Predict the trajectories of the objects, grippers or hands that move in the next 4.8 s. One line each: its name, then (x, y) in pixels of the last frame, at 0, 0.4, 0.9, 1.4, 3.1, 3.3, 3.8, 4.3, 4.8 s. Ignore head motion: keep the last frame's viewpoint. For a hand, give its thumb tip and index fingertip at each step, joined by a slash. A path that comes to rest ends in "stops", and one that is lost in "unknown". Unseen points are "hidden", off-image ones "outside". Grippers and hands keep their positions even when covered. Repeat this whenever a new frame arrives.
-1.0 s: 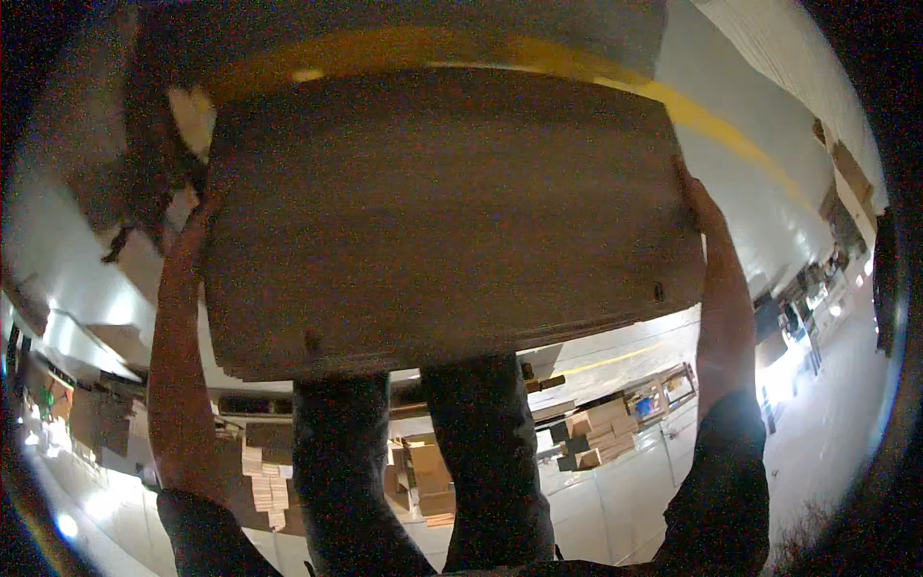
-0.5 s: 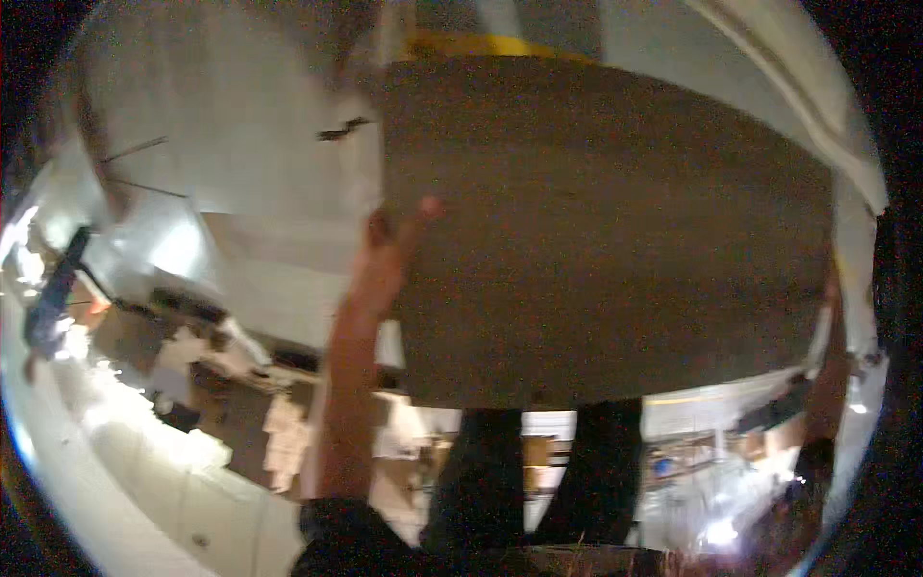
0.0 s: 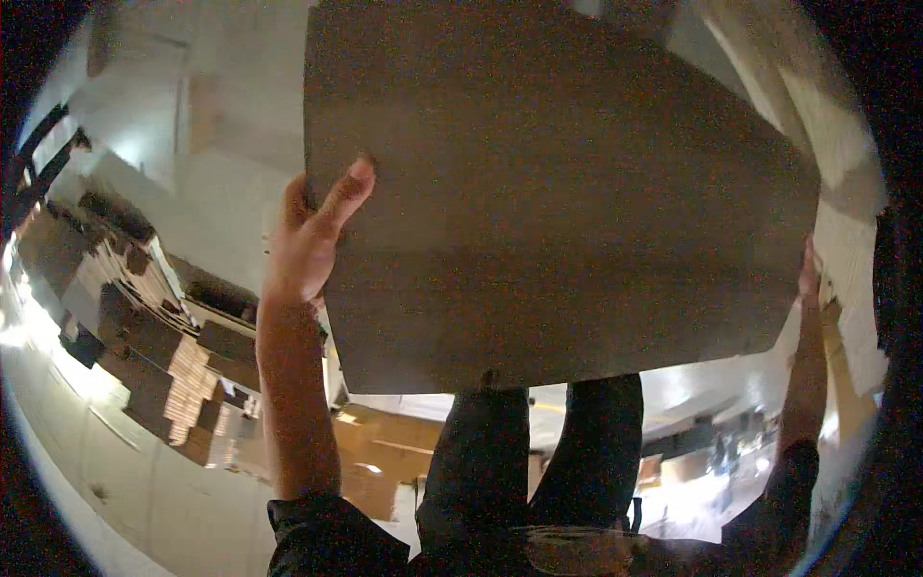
stack of gray-brown wood-grain panels: (570, 209) (407, 340) (341, 535) outside (411, 576) (414, 567) (480, 556) (500, 557) (512, 546)
left hand: (366, 165)/(350, 163) (208, 355)/(221, 321) (205, 511)/(205, 471) outside outside outside (563, 576)/(568, 568) outside/(585, 576) (585, 559)/(594, 549)

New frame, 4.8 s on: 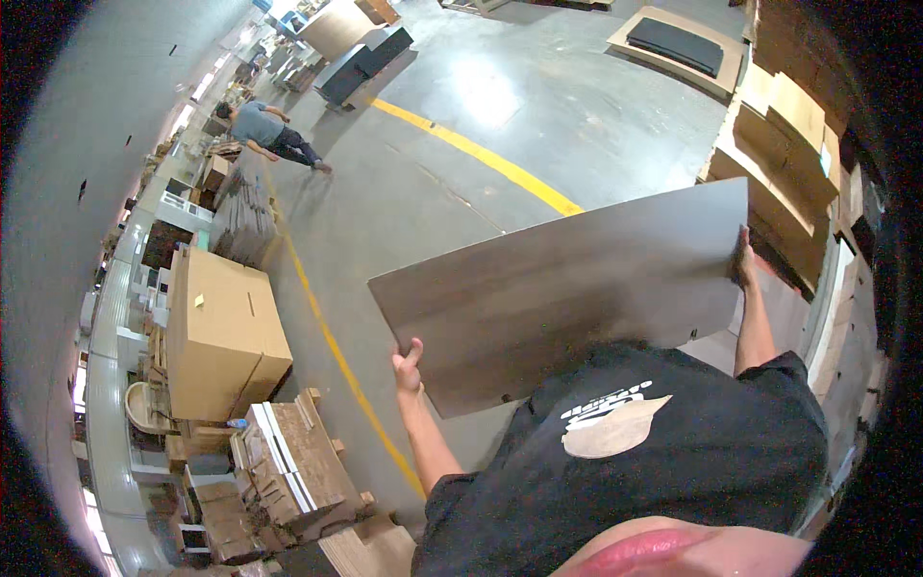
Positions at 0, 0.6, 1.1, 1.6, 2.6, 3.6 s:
stack of gray-brown wood-grain panels: (574, 291) (559, 165) (628, 151) (631, 169) (615, 258) (628, 256)
left hand: (416, 341)/(409, 331) (422, 122)/(433, 116) (537, 60)/(546, 70) (649, 89)/(641, 92) (661, 194)/(651, 196) (658, 187)/(654, 186)
right hand: (739, 226)/(723, 237) (739, 264)/(732, 270) (730, 304)/(720, 318) (616, 308)/(592, 332) unknown

